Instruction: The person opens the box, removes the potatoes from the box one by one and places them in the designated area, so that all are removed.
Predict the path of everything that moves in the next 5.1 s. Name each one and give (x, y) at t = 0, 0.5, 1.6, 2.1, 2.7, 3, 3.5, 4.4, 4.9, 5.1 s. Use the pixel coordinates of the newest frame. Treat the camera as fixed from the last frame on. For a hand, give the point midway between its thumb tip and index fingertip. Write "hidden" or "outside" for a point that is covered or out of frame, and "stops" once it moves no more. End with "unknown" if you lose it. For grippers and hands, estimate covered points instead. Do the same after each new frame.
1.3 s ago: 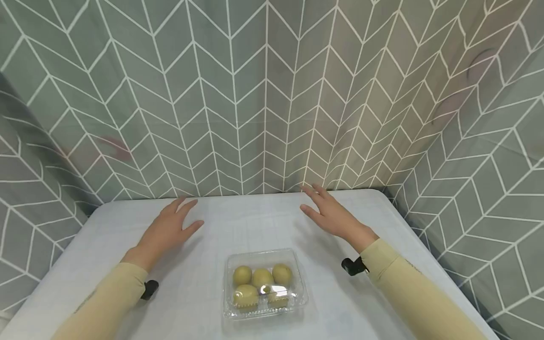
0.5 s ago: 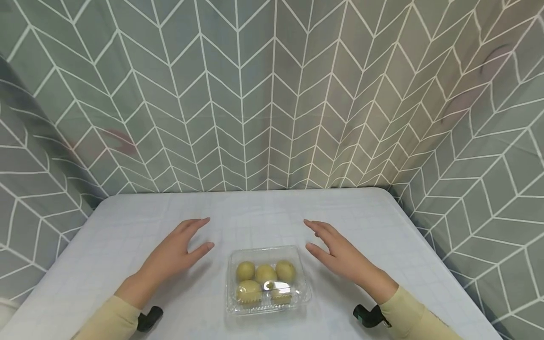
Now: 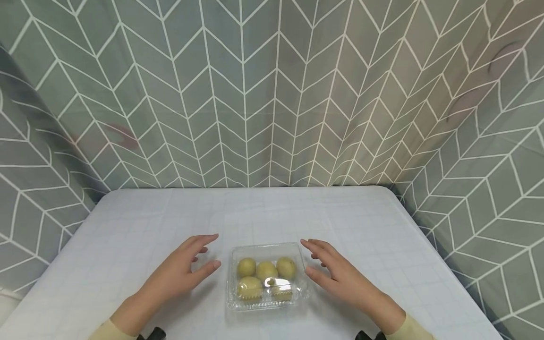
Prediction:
left hand: (216, 252) (226, 278) (235, 291) (234, 291) (235, 291) (234, 285) (235, 283) (234, 251) (233, 221) (232, 220)
right hand: (303, 258) (298, 286) (299, 290) (297, 289) (298, 286) (298, 286) (301, 281) (303, 245) (298, 216) (296, 219)

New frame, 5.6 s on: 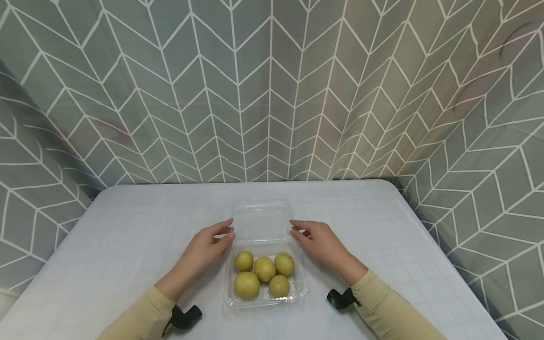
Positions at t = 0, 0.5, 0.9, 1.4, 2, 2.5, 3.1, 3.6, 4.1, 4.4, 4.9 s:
small yellow potato: (284, 264) (284, 264) (284, 264) (284, 264) (284, 264) (284, 264) (285, 265) (284, 265) (285, 255) (288, 247) (299, 237)
left hand: (230, 229) (228, 243) (228, 266) (228, 282) stops
right hand: (289, 229) (288, 230) (288, 230) (289, 230) (292, 231) (281, 251) (279, 267) (278, 270) (281, 260) (284, 252) (294, 242)

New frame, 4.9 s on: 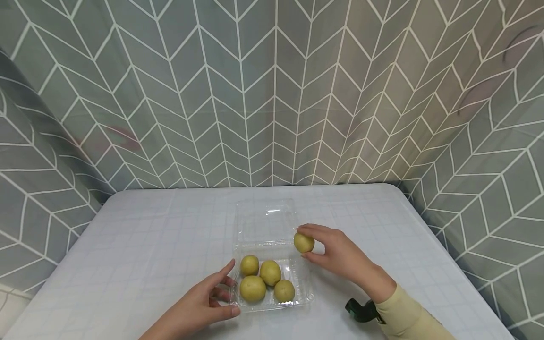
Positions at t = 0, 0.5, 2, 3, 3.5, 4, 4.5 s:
small yellow potato: (304, 241) (312, 235) (337, 233) stops
right hand: (299, 246) (308, 240) (334, 235) (335, 236) (336, 234) (337, 233) (330, 231)

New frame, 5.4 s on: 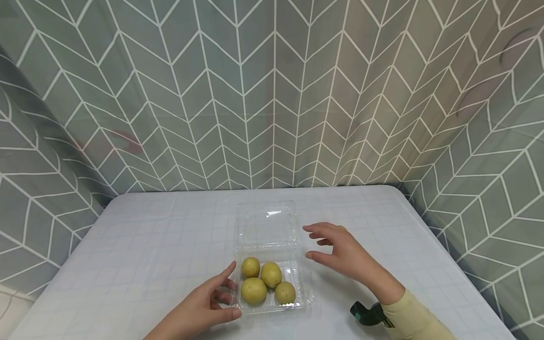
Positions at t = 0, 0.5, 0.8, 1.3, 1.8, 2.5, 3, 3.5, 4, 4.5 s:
small yellow potato: (271, 275) (271, 275) (271, 275) (271, 275) (271, 275) (271, 276) (271, 273) (272, 264) (287, 249) (312, 240)
right hand: (304, 245) (286, 256) (277, 263) (269, 273) (265, 279) (263, 281) (263, 279) (265, 269) (282, 255) (307, 244)

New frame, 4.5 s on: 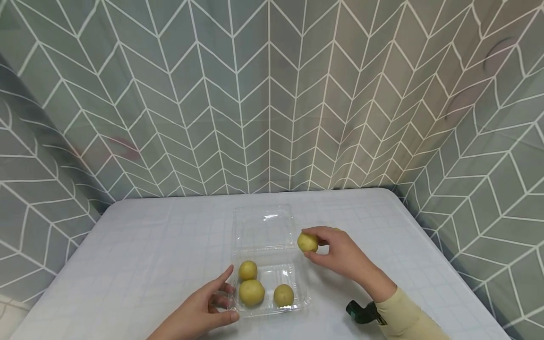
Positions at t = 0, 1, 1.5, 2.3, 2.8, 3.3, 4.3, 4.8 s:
small yellow potato: (308, 242) (343, 225) (355, 224) (364, 228) (366, 230) stops
right hand: (303, 246) (341, 227) (352, 225) (363, 229) (365, 230) (367, 231) (365, 222) (346, 222)

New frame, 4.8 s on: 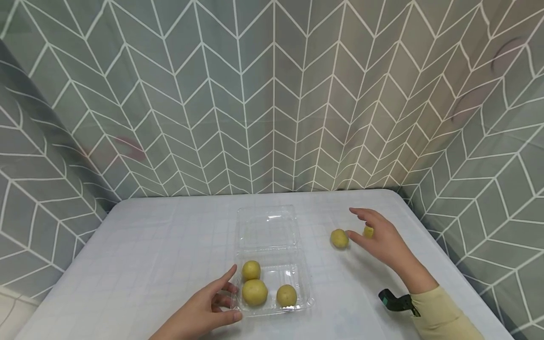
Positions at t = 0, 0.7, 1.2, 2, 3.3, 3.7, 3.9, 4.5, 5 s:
small yellow potato: (286, 296) (286, 296) (286, 296) (286, 296) (283, 292) (278, 282) (279, 275) (294, 264) (306, 257)
right hand: (350, 223) (322, 234) (304, 249) (285, 277) (277, 299) (271, 290) (273, 283) (289, 269) (301, 263)

